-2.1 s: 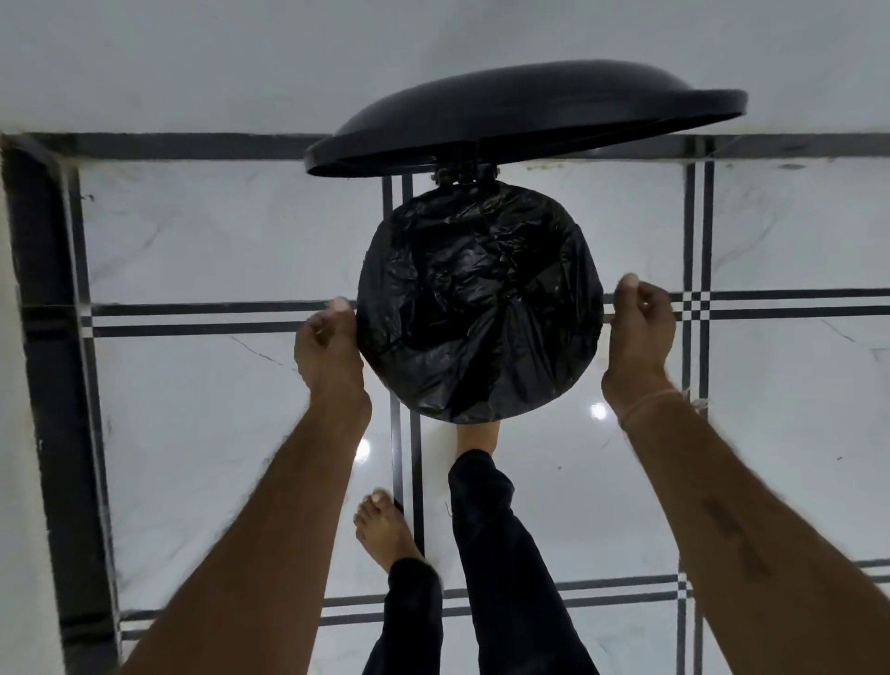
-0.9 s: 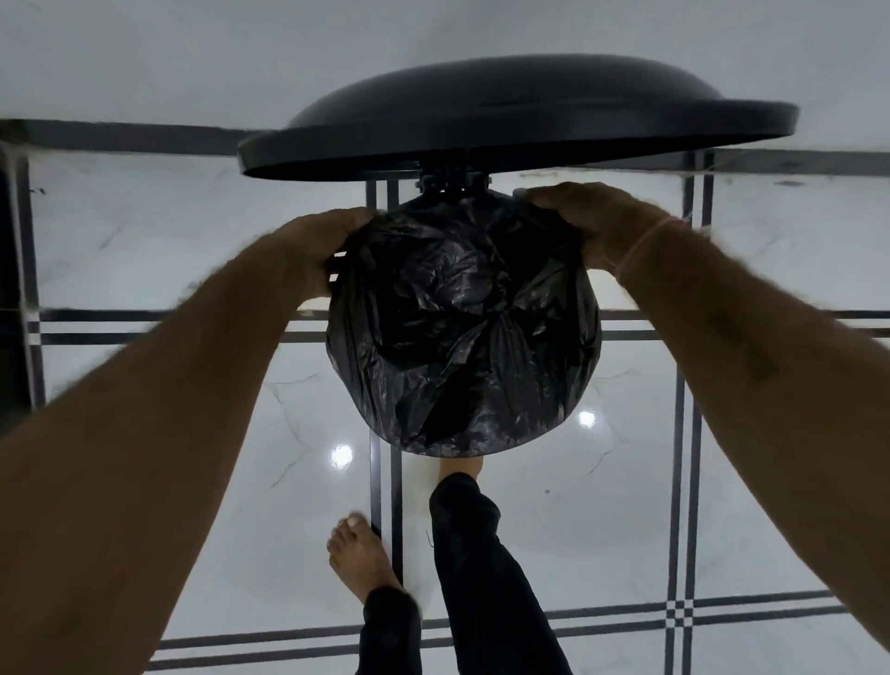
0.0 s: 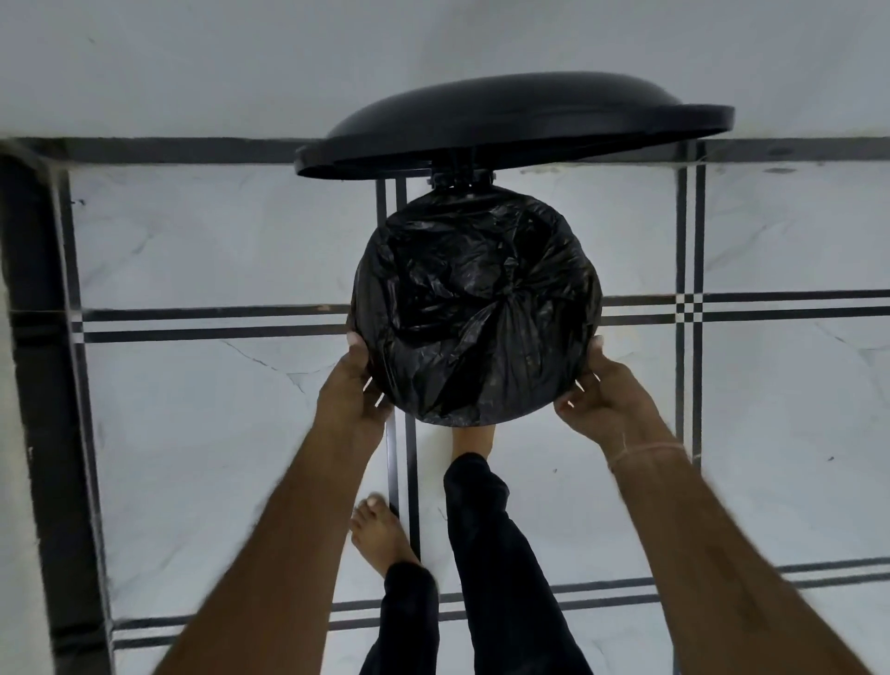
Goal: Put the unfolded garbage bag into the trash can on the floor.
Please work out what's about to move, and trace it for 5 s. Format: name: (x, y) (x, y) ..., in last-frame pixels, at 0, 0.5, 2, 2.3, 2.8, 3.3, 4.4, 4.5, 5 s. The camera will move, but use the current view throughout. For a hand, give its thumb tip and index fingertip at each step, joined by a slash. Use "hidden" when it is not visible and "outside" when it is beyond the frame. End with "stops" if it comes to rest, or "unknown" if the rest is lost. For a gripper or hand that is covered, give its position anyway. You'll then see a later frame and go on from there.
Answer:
black garbage bag: (476, 306) (474, 305) (473, 291) (490, 295) (473, 315) (467, 307) (460, 309) (462, 308) (472, 308)
left hand: (359, 330)/(385, 340) (383, 383)/(408, 385) (359, 332)/(386, 337) (363, 337)/(385, 339) (368, 340)/(378, 349) (346, 318)/(333, 309) (368, 264)/(372, 276) (366, 276)/(373, 281) (357, 279)/(364, 285)
right hand: (586, 331)/(570, 340) (560, 375)/(532, 381) (405, 355)/(407, 314) (421, 319)/(435, 304) (419, 290)/(419, 274) (491, 271)/(479, 225) (417, 199)/(414, 197) (414, 203)/(411, 205) (569, 211)/(551, 224)

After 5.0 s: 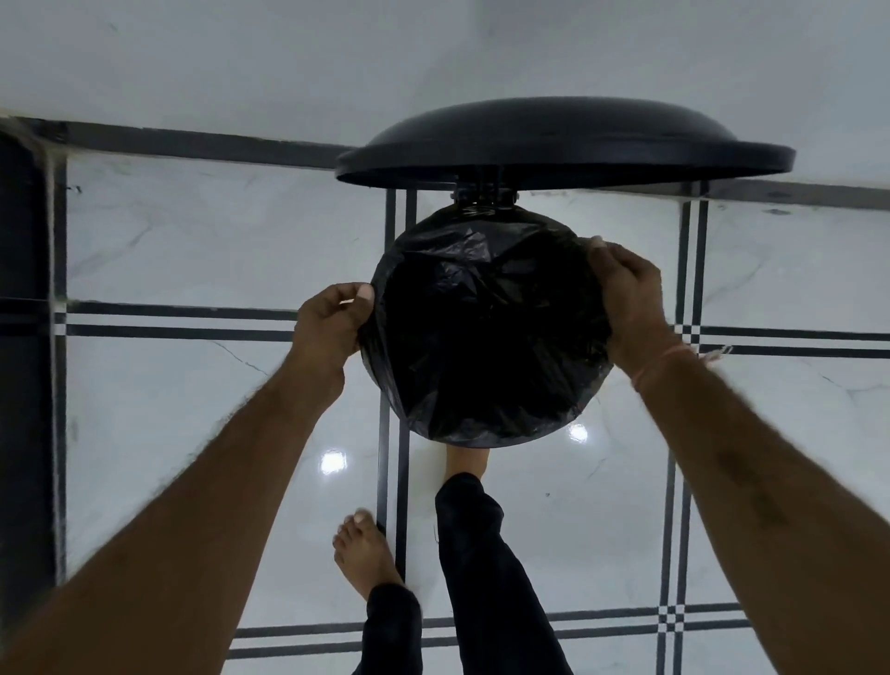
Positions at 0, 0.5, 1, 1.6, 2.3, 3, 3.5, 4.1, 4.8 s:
left hand: (371, 291)/(378, 297) (375, 294)/(387, 304) (369, 295)/(382, 307) (369, 299)/(382, 313) (362, 298)/(363, 305) (410, 408)/(423, 396) (386, 378)/(412, 367) (377, 349)/(394, 358) (373, 287)/(384, 314)
right hand: (591, 238)/(570, 250) (449, 272)/(451, 256) (487, 307)/(511, 290) (420, 381)/(414, 347) (521, 380)/(534, 341) (558, 416)/(531, 411) (601, 380)/(565, 374) (611, 337)/(572, 348) (609, 268)/(578, 297)

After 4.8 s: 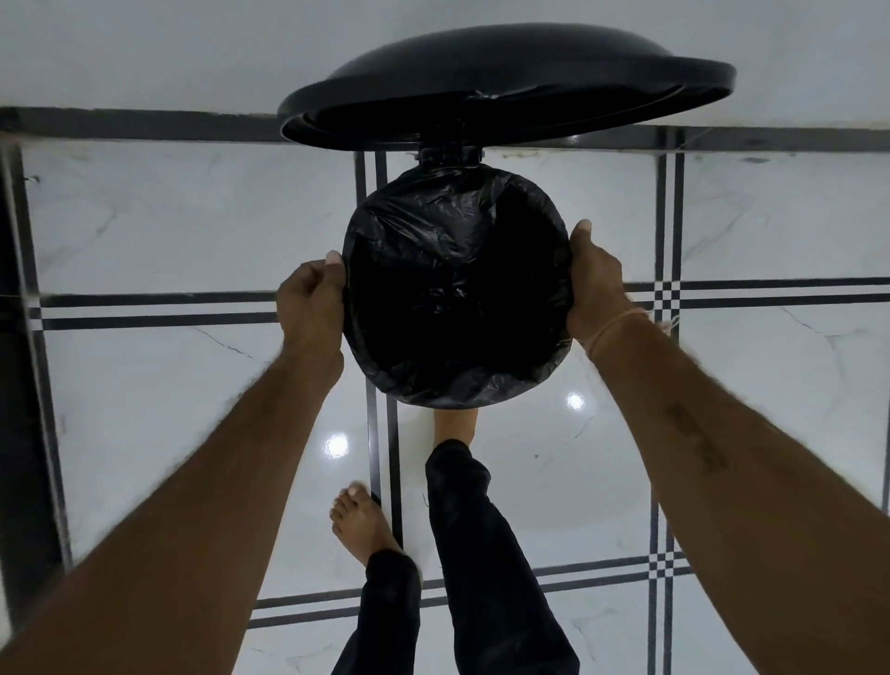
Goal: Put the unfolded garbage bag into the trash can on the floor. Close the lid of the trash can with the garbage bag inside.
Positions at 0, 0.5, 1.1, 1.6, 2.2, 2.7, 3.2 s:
black garbage bag: (458, 287) (459, 285) (455, 286) (458, 291) (470, 313) hidden hidden
black trash can lid: (506, 88) (506, 88) (506, 88) (506, 88) (501, 81) (460, 308) (459, 311)
left hand: (337, 255)/(349, 282) (368, 191)/(377, 219) (371, 157)/(388, 193) (330, 242)/(353, 266) outside/(338, 85) (442, 362)/(362, 286) (424, 382)/(353, 315)
right hand: (576, 223)/(549, 255) (535, 176)/(525, 204) (505, 154)/(497, 179) (575, 197)/(547, 226) outside/(615, 82) (518, 323)/(565, 275) (504, 356)/(569, 309)

